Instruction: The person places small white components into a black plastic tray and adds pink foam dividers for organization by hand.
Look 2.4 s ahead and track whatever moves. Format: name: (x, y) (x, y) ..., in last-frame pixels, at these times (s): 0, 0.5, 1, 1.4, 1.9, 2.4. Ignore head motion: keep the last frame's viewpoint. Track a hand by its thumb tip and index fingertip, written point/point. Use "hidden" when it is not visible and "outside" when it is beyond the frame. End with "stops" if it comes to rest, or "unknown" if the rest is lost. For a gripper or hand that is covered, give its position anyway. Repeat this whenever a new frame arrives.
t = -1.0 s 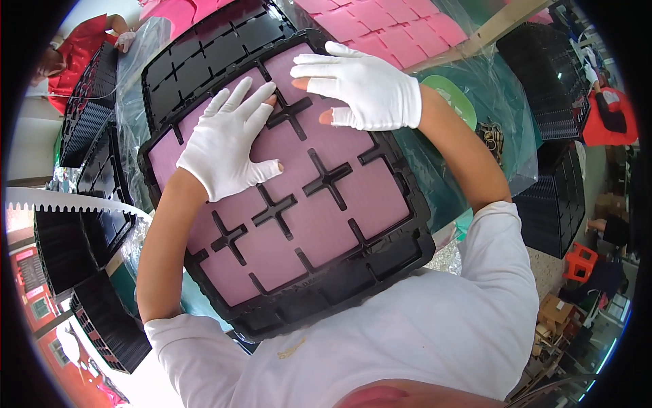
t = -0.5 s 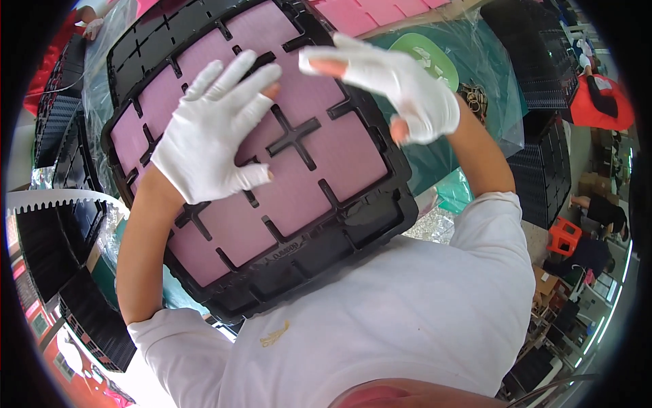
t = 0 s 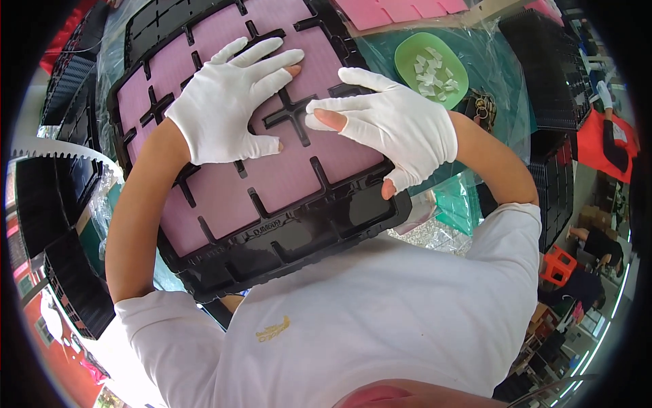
left hand: (262, 138)/(295, 64) (259, 134)/(295, 62) (267, 133)/(299, 56) (260, 130)/(294, 60) (269, 136)/(288, 63) (304, 212)/(302, 141)
right hand: (392, 204)/(324, 111) (395, 209)/(326, 129) (393, 203)/(338, 145) (386, 209)/(321, 88) (432, 215)/(336, 122) (389, 191)/(355, 102)

